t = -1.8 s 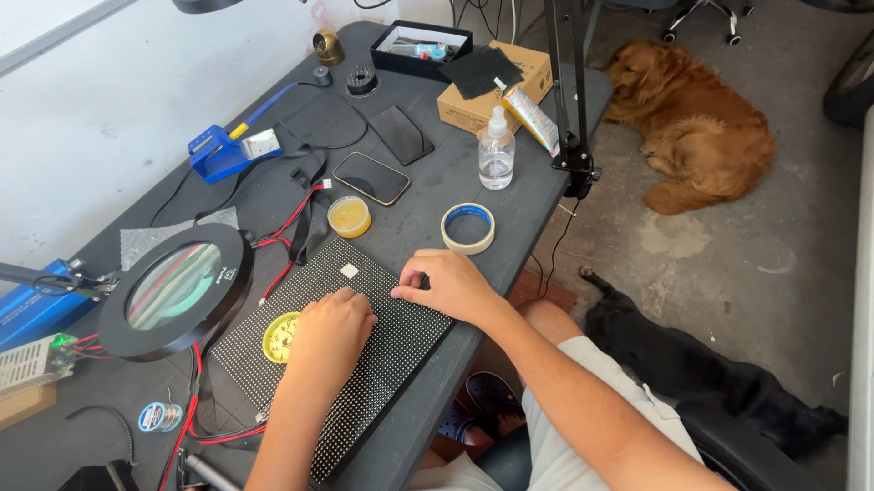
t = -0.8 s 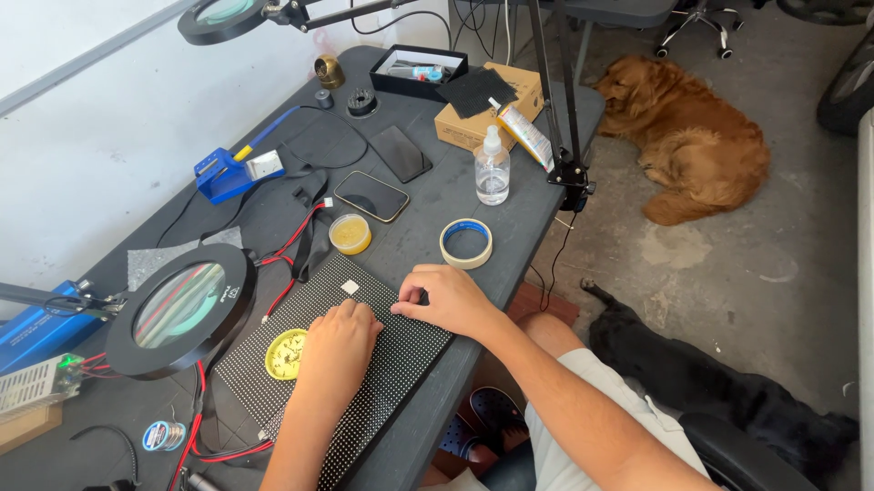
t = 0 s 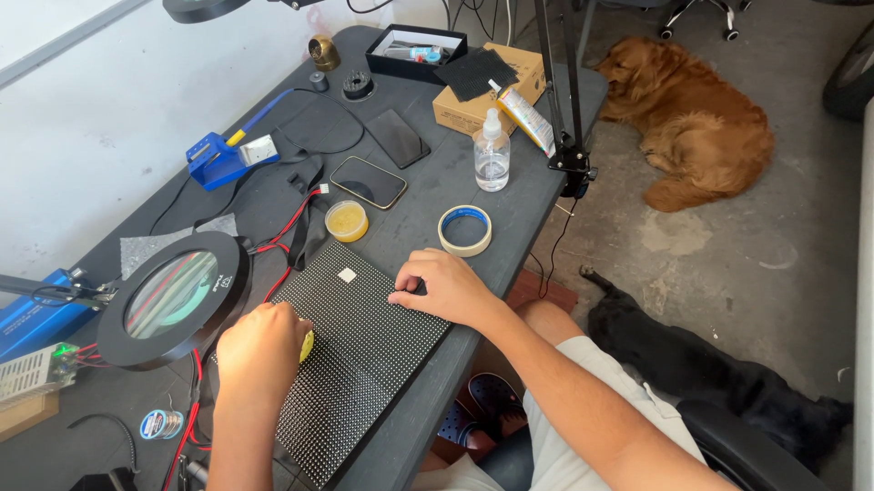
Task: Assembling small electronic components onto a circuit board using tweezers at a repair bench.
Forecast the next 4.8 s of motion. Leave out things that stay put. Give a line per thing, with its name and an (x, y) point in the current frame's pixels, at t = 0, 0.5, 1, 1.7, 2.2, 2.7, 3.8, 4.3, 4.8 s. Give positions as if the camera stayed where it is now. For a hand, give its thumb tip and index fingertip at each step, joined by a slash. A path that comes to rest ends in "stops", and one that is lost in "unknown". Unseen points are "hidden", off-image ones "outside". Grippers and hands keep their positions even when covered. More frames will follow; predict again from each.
left hand: (297, 324)/(282, 347) (305, 317)/(294, 331) (400, 309)/(397, 293) (397, 314)/(394, 303) (395, 312)/(384, 315) (391, 310)/(382, 315) (391, 311)/(379, 316) (390, 312)/(380, 317) (394, 321)/(381, 327)

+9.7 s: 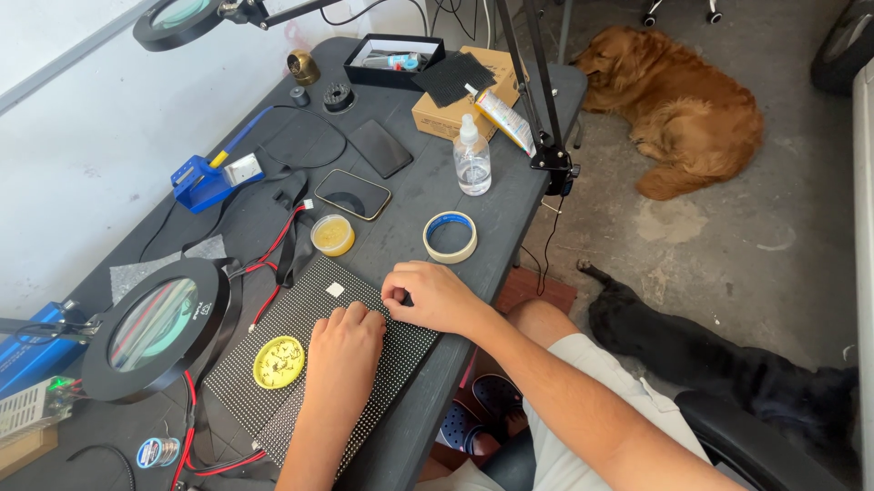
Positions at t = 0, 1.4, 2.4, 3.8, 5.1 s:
left hand: (380, 325)/(373, 338) (327, 313)/(315, 325) (395, 342)/(386, 324) (353, 334)/(338, 352) (391, 360)/(384, 347)

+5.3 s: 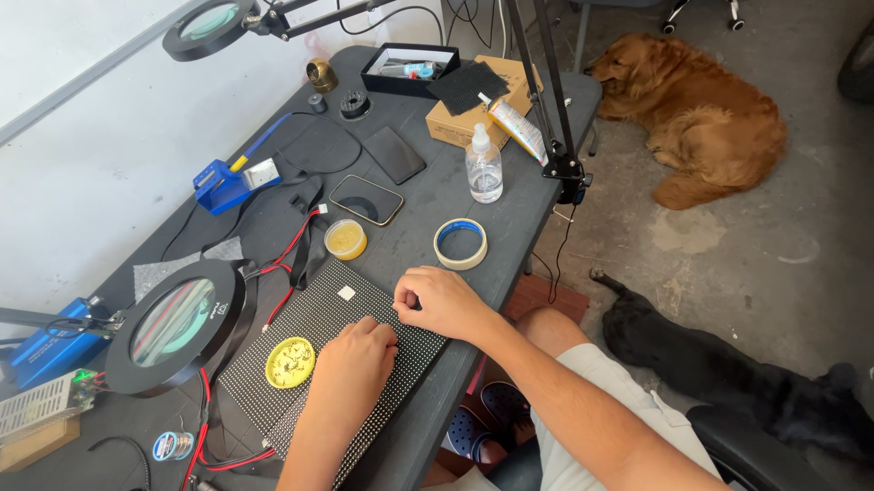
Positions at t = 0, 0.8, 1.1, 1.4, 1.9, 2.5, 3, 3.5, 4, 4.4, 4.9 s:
left hand: (392, 348)/(387, 350) (391, 342)/(378, 347) (345, 333)/(331, 347) (284, 358)/(283, 364) (387, 326)/(379, 309) (391, 316)/(385, 313) (381, 312)/(375, 316) (370, 316)/(362, 323) (341, 321)/(330, 325) (286, 341)/(273, 352) (283, 363)/(277, 358)
right hand: (400, 306)/(408, 308) (399, 307)/(408, 307) (400, 307)/(406, 308) (398, 307)/(407, 308) (391, 302)/(397, 303) (391, 307)/(396, 311) (391, 312)/(384, 312) (393, 332)/(373, 314) (391, 323)/(381, 308) (395, 299)/(391, 298) (382, 318)/(386, 312)

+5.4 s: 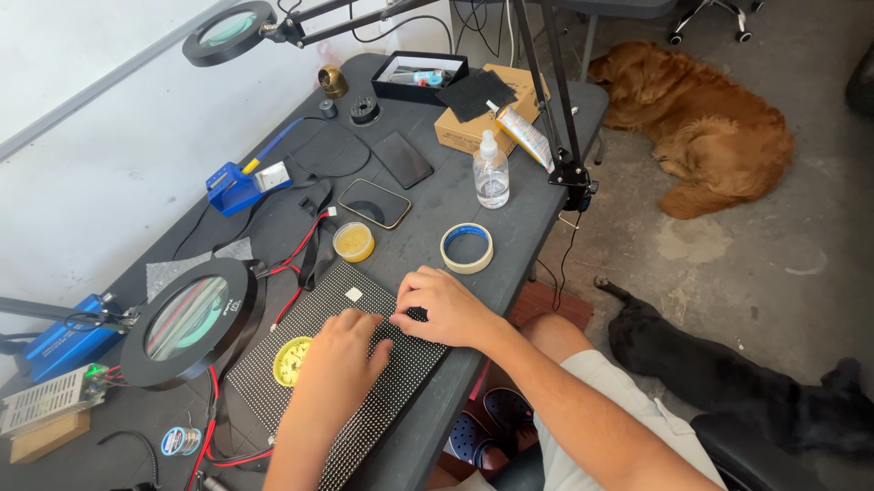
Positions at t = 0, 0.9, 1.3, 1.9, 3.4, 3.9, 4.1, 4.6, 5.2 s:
left hand: (391, 342)/(381, 319) (382, 350)/(382, 354) (364, 346)/(372, 351) (325, 346)/(321, 341) (367, 364)/(381, 368) (373, 364)/(384, 370) (366, 366)/(385, 365) (375, 363)/(381, 360) (277, 349)/(264, 337)
right hand: (392, 319)/(402, 318) (395, 318)/(416, 326) (393, 319)/(417, 327) (393, 320)/(415, 328) (393, 317)/(414, 324) (394, 318)/(415, 325) (395, 318)/(414, 324) (393, 319)/(414, 324) (380, 320)/(402, 326)

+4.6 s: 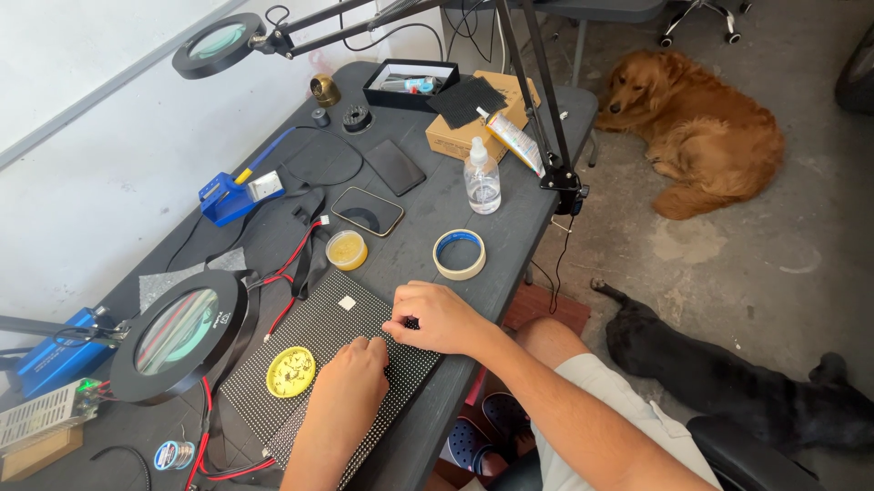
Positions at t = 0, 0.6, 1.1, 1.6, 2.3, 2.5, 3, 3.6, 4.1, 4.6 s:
left hand: (368, 372)/(375, 369) (270, 359)/(257, 348) (370, 353)/(375, 346) (439, 356)/(428, 354) (440, 348)/(433, 351) (434, 343)/(428, 349) (428, 341)/(424, 343) (429, 336)/(424, 342) (429, 339)/(421, 341) (423, 341)/(422, 340)
right hand: (385, 328)/(406, 332) (372, 328)/(394, 335) (382, 301)/(392, 318) (393, 287)/(402, 304) (397, 288)/(404, 304) (398, 289)/(405, 307) (399, 290)/(403, 307) (398, 292)/(402, 308) (397, 291)/(403, 306) (404, 283)/(409, 302)

